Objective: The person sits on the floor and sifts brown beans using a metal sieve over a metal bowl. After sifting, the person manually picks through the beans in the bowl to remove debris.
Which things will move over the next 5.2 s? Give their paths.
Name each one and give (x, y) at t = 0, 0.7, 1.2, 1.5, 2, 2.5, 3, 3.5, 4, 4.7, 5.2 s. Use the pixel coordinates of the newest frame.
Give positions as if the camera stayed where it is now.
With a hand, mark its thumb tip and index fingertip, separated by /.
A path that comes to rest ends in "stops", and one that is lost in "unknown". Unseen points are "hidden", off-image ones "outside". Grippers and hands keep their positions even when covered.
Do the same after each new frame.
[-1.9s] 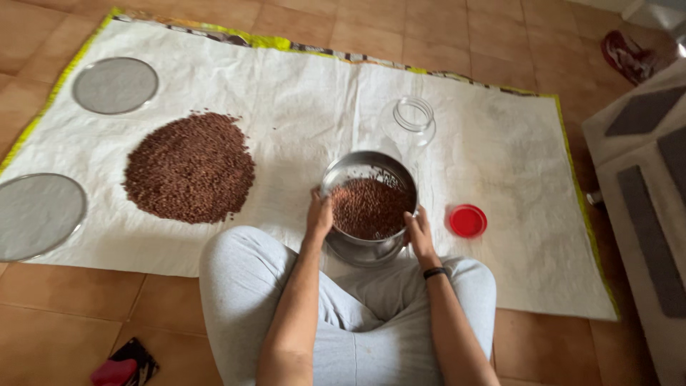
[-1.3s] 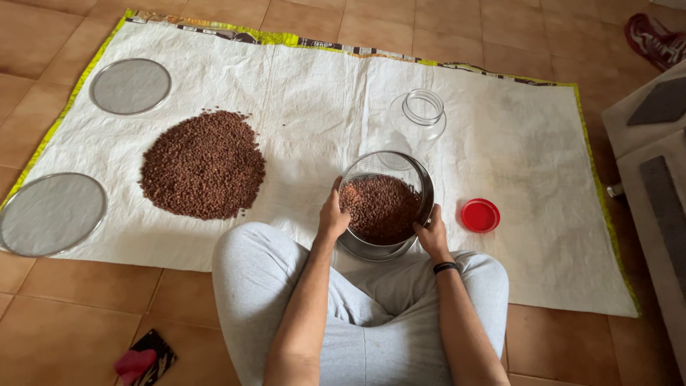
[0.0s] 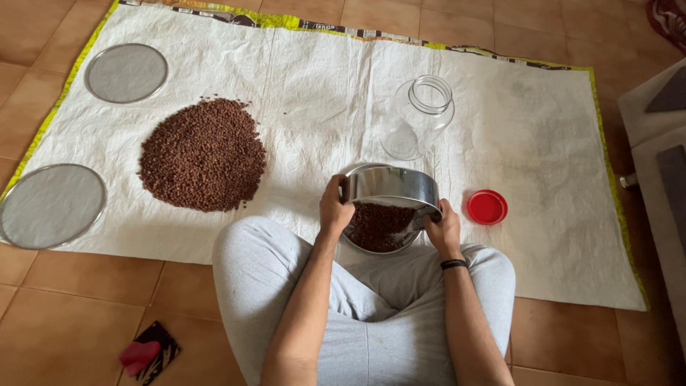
round metal sieve: (390, 199) (392, 198) (394, 200) (396, 202) (400, 205) (337, 137) (275, 137) (269, 138) stops
left hand: (348, 192)/(346, 180) (349, 191)/(346, 178) (357, 194)/(349, 178) (361, 194)/(351, 177) (362, 188)/(354, 179) (282, 147)/(283, 147) (245, 154)/(236, 154) (249, 159)/(225, 153) (295, 148)/(295, 131) (380, 222)/(381, 215) (339, 176)/(337, 167)
right hand: (427, 214)/(435, 212) (429, 211)/(435, 208) (432, 210)/(438, 208) (432, 207)/(441, 209) (440, 203)/(444, 201) (424, 203)/(431, 191) (401, 194)/(395, 174) (404, 187)/(401, 179) (397, 197)/(387, 192) (399, 206)/(390, 203) (426, 196)/(427, 186)

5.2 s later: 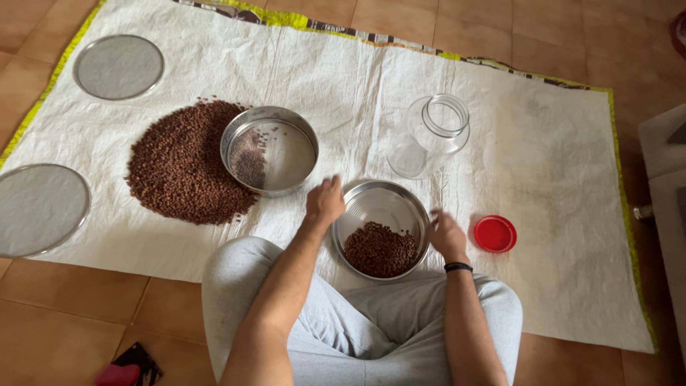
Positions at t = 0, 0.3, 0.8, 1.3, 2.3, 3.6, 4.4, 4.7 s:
shallow steel bowl: (381, 229) (381, 229) (403, 215) (408, 223) (422, 270) (308, 186) (318, 201) (334, 209)
clear jar: (431, 134) (431, 134) (431, 134) (431, 134) (431, 134) (438, 135) (410, 244) (411, 259)
left hand: (341, 195)/(338, 184) (338, 219)/(332, 200) (348, 189)/(343, 187) (349, 188)/(348, 191) (348, 226)/(357, 218) (251, 200)/(251, 170) (251, 206)/(255, 180) (260, 208)/(274, 172)
right hand: (432, 222)/(433, 211) (426, 230)/(430, 217) (462, 212)/(464, 197) (477, 218)/(465, 208) (491, 282)/(483, 262) (438, 128)/(444, 128) (415, 240)/(415, 239) (408, 270)/(411, 260)

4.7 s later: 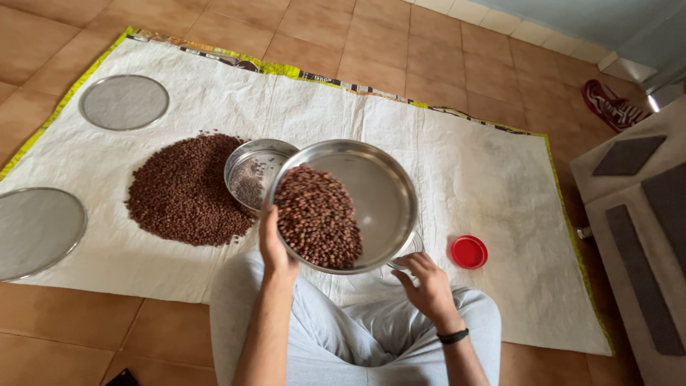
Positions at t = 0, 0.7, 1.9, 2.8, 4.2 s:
shallow steel bowl: (342, 206) (404, 247) (401, 236) (405, 236) (404, 244)
left hand: (273, 212)/(281, 186) (351, 190)/(368, 196) (346, 199)/(350, 200) (342, 214)/(349, 214) (337, 214)/(348, 207)
right hand: (398, 273)/(400, 264) (454, 288)/(452, 269) (435, 256)/(440, 244) (447, 248)/(450, 239) (452, 258)/(458, 239)

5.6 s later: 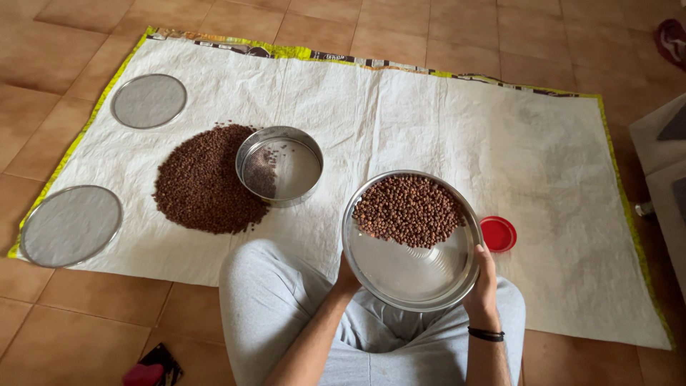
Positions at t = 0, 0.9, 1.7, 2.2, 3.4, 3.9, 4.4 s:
left hand: (375, 250)/(371, 233) (343, 227)/(345, 212) (338, 226)/(329, 212) (360, 230)/(366, 223) (377, 240)/(377, 237) (376, 233)/(382, 233) (375, 234)/(373, 232)
right hand: (481, 248)/(466, 235) (479, 248)/(470, 230) (452, 264)/(470, 233) (426, 277)/(419, 251) (424, 256)/(420, 252) (483, 250)/(471, 247) (441, 270)/(439, 263)

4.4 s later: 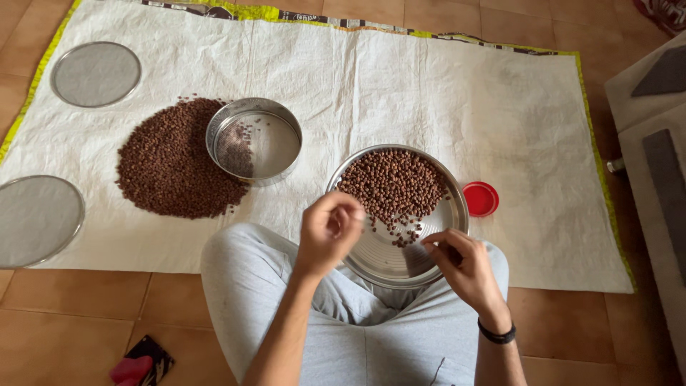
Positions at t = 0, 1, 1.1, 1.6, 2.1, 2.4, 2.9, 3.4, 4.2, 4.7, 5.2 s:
left hand: (358, 215)/(357, 213) (363, 231)/(371, 230) (370, 235)/(381, 233) (385, 208)/(397, 203) (387, 209)/(393, 207) (383, 207)/(385, 210) (331, 207)/(336, 222) (386, 218)/(385, 222) (400, 227)/(410, 255) (408, 227)/(405, 240) (399, 232)/(402, 236)
right hand: (429, 247)/(427, 240) (450, 233)/(445, 232) (462, 234)/(455, 232) (425, 236)/(418, 226) (427, 234)/(423, 225) (437, 237)/(436, 229) (423, 231)/(420, 227) (420, 231)/(425, 226) (431, 242)/(421, 237) (427, 237)/(422, 229) (417, 240)/(418, 235)

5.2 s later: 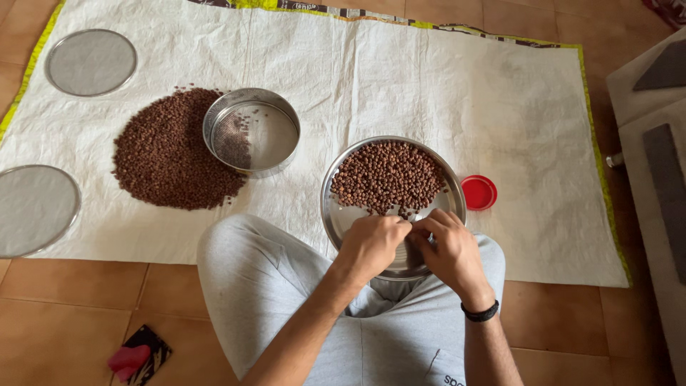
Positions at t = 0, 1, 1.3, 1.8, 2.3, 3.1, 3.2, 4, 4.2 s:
left hand: (397, 226)/(399, 231) (394, 215)/(409, 244) (389, 209)/(392, 228) (377, 227)/(384, 227) (354, 205)/(369, 213) (390, 231)/(385, 232) (383, 235)/(381, 237) (383, 234)/(383, 236) (362, 211)/(368, 221)
right hand: (415, 235)/(416, 230) (426, 232)/(425, 222) (429, 223)/(421, 205) (427, 231)/(416, 214) (422, 234)/(408, 215) (420, 242)/(407, 227) (421, 246)/(408, 232) (411, 251)/(396, 232) (409, 247)/(395, 226)

